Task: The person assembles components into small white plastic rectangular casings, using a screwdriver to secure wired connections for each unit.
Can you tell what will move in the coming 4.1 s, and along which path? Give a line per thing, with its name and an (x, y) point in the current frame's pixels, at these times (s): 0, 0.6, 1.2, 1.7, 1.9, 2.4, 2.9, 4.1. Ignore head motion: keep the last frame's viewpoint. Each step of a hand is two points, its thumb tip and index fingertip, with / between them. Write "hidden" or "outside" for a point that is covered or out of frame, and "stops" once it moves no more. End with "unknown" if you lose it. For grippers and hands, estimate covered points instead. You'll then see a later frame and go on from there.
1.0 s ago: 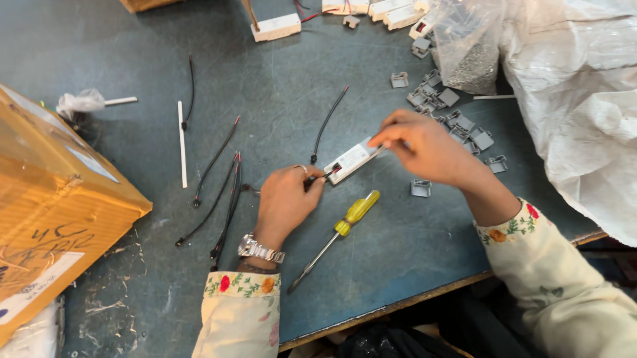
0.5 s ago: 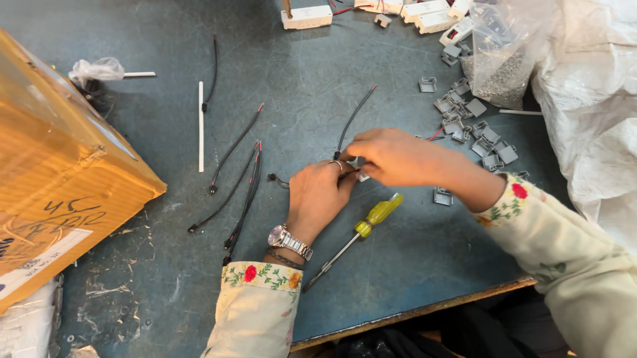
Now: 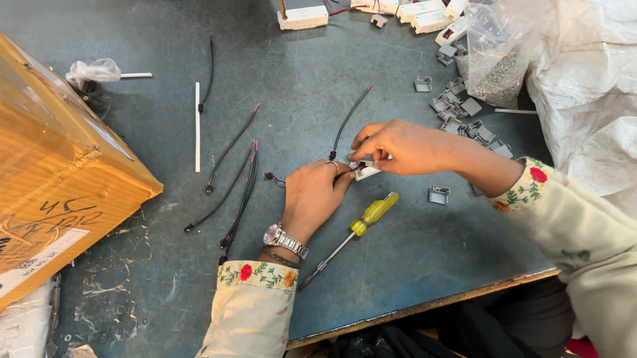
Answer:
small grey plastic end cap: (355, 156) (362, 167) (360, 170) (357, 166) (358, 173) (357, 169) (367, 167) (363, 169)
yellow-handled screwdriver: (356, 230) (356, 230) (356, 230) (356, 230) (356, 230) (356, 230) hidden (388, 124)
left hand: (352, 174)/(349, 170) (347, 176)/(349, 172) (348, 177)/(347, 174) (353, 175)/(348, 176) (356, 175)/(345, 185) (354, 172)/(343, 183) (339, 185)/(336, 178) (337, 184)/(334, 180)
right hand: (377, 167)/(355, 162) (371, 179)/(354, 158) (370, 179)/(358, 167) (370, 179)/(353, 162) (368, 180)/(352, 163) (363, 186)/(346, 164) (384, 210)/(392, 211) (378, 117)/(383, 147)

